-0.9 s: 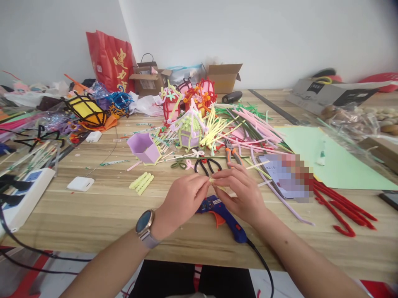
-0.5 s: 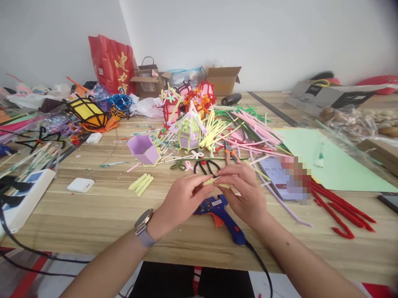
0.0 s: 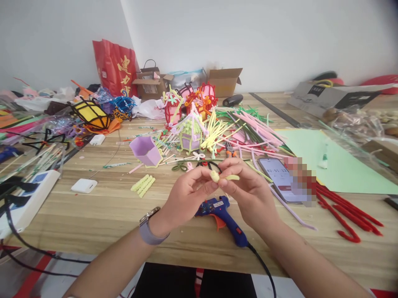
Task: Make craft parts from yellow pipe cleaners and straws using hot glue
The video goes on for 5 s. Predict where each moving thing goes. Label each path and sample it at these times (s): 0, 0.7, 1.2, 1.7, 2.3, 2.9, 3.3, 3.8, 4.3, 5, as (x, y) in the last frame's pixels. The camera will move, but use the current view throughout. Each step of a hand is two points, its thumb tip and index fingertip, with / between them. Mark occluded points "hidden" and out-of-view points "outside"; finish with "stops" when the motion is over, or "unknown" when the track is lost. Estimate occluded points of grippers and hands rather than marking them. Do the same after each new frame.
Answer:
thin pale straw stick: (217, 180) (220, 157) (223, 213) (242, 180) (239, 176) (237, 179) (236, 179) (237, 175) (233, 170) (226, 166)
coiled yellow pipe cleaner: (215, 176) (216, 162) (209, 155) (204, 182) (204, 183) (202, 185) (205, 184) (205, 188) (206, 183) (202, 180)
left hand: (219, 182)/(216, 185) (216, 165)/(213, 173) (217, 162)/(211, 167) (202, 175)/(200, 198) (203, 179)/(203, 194) (202, 178)/(198, 198) (202, 186)/(202, 190) (205, 187)/(204, 203) (203, 191)/(208, 189) (200, 184)/(204, 185)
right hand: (219, 179)/(222, 181) (216, 172)/(219, 176) (215, 167)/(215, 174) (212, 180)/(207, 188) (213, 181)/(206, 186) (210, 184)/(203, 190) (209, 180)/(207, 183) (212, 189)/(205, 191) (213, 181)/(206, 187) (209, 183)/(204, 187)

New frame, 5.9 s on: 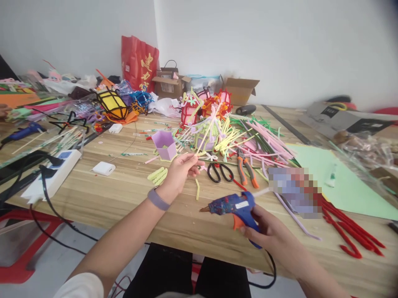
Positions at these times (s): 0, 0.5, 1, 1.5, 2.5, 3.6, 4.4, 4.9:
blue hot glue gun: (239, 206) (247, 168) (245, 172) stops
thin pale straw stick: (205, 138) (209, 147) (216, 150) stops
coiled yellow pipe cleaner: (197, 156) (204, 161) (208, 165) stops
left hand: (200, 156)/(199, 159) (206, 164)/(205, 166) (209, 167)/(208, 169) (210, 168)/(209, 171) (210, 170)/(210, 174) (211, 169)/(210, 173) (211, 168)/(210, 176) (211, 169)/(210, 176)
right hand: (240, 223)/(242, 223) (239, 175)/(235, 178) (236, 176)/(233, 183) (235, 178)/(232, 184) (234, 177)/(235, 192) stops

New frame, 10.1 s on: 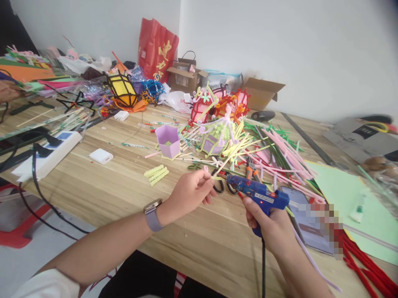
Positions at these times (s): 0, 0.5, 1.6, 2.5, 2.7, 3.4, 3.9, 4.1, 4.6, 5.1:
blue hot glue gun: (260, 194) (260, 194) (231, 217) (230, 223) stops
thin pale straw stick: (228, 158) (229, 159) (219, 151) (242, 179) (240, 183) (263, 196) (268, 201) (261, 200) (276, 204) (262, 201)
coiled yellow pipe cleaner: (215, 177) (215, 178) (206, 168) (220, 191) (220, 193) (227, 200) stops
left hand: (215, 180)/(213, 187) (215, 180)/(213, 186) (210, 167)/(209, 174) (221, 191)/(217, 199) (221, 194)/(217, 200) (224, 200)/(218, 206) (224, 201)/(214, 212) (218, 205)/(219, 203) (229, 197)/(221, 216) (219, 206)/(223, 200)
right hand: (242, 196)/(248, 214) (242, 195)/(249, 215) (224, 224)/(231, 233) (233, 194)/(228, 195) (230, 196)/(227, 198) (234, 197)/(232, 201) (237, 203)/(233, 205) (235, 200)/(233, 203) (239, 205)/(235, 208) (237, 202)/(235, 204)

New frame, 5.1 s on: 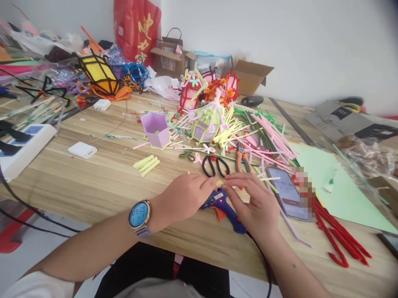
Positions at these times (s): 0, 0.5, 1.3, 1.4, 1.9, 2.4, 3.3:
thin pale straw stick: (251, 180) (234, 186) (229, 182) (230, 182) (232, 187) (235, 148) (203, 111)
coiled yellow pipe cleaner: (220, 183) (220, 184) (217, 181) (217, 181) (219, 186) (211, 166) (192, 144)
left hand: (211, 189)/(215, 184) (211, 190)/(217, 184) (211, 180)/(212, 184) (212, 180)/(212, 184) (214, 190)/(214, 190) (213, 168)/(206, 172) (196, 149)/(197, 146)
right hand: (227, 184)/(225, 186) (224, 184)/(240, 184) (223, 184)/(229, 179) (224, 183)/(231, 179) (223, 183)/(231, 182) (233, 181)/(233, 188) (193, 176)/(191, 180)

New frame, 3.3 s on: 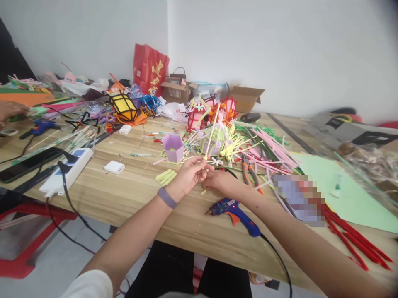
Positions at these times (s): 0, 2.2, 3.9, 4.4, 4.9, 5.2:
blue hot glue gun: (234, 211) hidden hidden hidden (258, 178) (270, 180)
thin pale straw stick: (212, 132) (261, 170) (249, 164) (249, 163) (250, 167) (207, 140)
coiled yellow pipe cleaner: (205, 158) (268, 206) (268, 207) (267, 207) (256, 208) (211, 172)
long translucent glue stick: hidden (307, 262) (310, 261) (306, 257) (342, 263) (353, 233)
left hand: (209, 161)/(209, 159) (285, 199)/(284, 236) (282, 194)/(285, 221) (283, 195)/(284, 223) (277, 203)/(263, 223) (216, 170)/(215, 176)

